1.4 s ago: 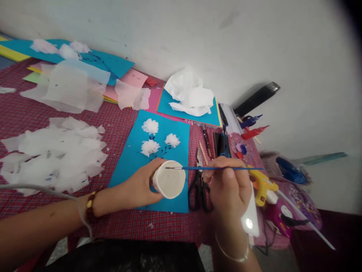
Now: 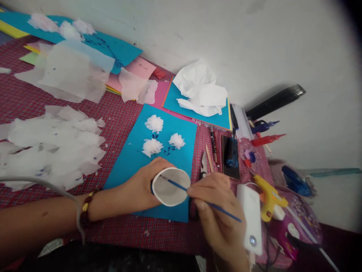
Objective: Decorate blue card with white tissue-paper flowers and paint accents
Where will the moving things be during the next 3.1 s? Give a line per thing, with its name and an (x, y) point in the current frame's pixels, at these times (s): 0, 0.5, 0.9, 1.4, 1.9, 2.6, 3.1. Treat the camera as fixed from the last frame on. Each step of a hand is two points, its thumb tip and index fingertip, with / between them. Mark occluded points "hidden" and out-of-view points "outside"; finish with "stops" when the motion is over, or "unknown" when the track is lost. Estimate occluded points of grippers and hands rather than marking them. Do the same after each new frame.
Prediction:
thin blue paintbrush: (201, 199) (232, 197) (220, 193) (228, 188) (198, 192) (200, 194) (212, 192)
left hand: (174, 194)/(176, 177) (170, 193)/(177, 178) (169, 191)/(174, 172) (166, 192)/(175, 173) (165, 192)/(176, 174) (171, 198)/(179, 178) (169, 193)/(177, 174)
right hand: (198, 203)/(185, 200) (228, 197)/(218, 192) (220, 194)/(208, 197) (233, 188)/(222, 187) (201, 193)/(191, 194) (200, 192)/(191, 193) (204, 187)/(197, 190)

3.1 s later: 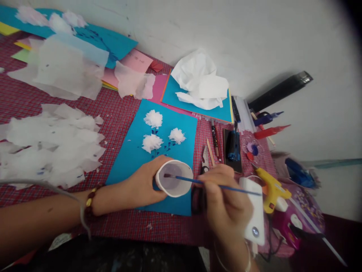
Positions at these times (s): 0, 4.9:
white paper cup: (174, 178) (285, 145)
right hand: (206, 181)/(198, 184) (289, 168)/(283, 170)

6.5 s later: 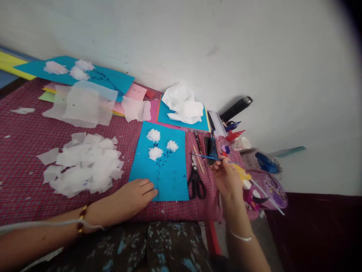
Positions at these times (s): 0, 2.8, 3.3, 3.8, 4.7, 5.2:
thin blue paintbrush: (214, 159) (249, 160) (248, 160) (250, 160) (199, 144) (195, 146)
right hand: (225, 159)/(222, 159) (252, 158)/(246, 161) (249, 158)/(244, 160) (258, 158)/(254, 162) (204, 143)/(201, 145) (197, 146)/(192, 147)

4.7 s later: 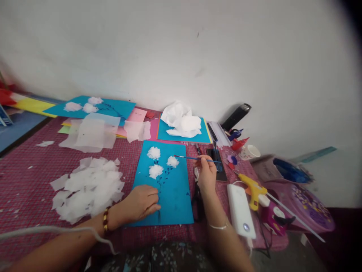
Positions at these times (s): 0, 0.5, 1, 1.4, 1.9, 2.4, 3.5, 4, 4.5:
thin blue paintbrush: (197, 159) (194, 161) (195, 161) (191, 163) (195, 160) (196, 160) hidden (197, 159) (198, 161)
left hand: (161, 205)/(152, 207) (145, 192)/(141, 202) (147, 190)/(141, 201) (148, 190)/(142, 201) (147, 188)/(142, 200) (147, 189)/(142, 199) (146, 189)/(142, 198) (144, 187)/(141, 197) (143, 186)/(140, 196)
right hand: (202, 157)/(199, 159) (195, 161)/(191, 162) (197, 160)/(193, 161) (190, 162)/(185, 162) (199, 160)/(195, 160) (197, 159)/(193, 160) unknown

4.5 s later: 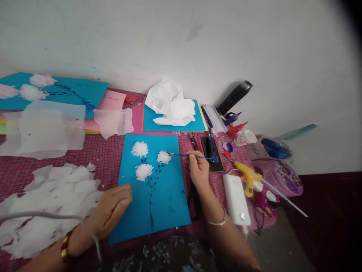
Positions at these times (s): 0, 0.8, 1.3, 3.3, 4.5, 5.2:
thin blue paintbrush: (192, 156) (194, 157) (194, 157) hidden (187, 161) (179, 163)

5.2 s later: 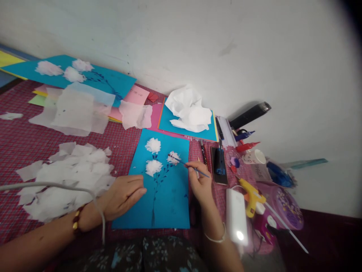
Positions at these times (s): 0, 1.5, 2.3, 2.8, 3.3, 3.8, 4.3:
thin blue paintbrush: (189, 166) (203, 162) (202, 163) (202, 161) (185, 157) (168, 151) (172, 154)
right hand: (191, 169)/(186, 166) (209, 159)/(205, 161) (208, 160)/(204, 162) (205, 161)/(201, 162) unknown

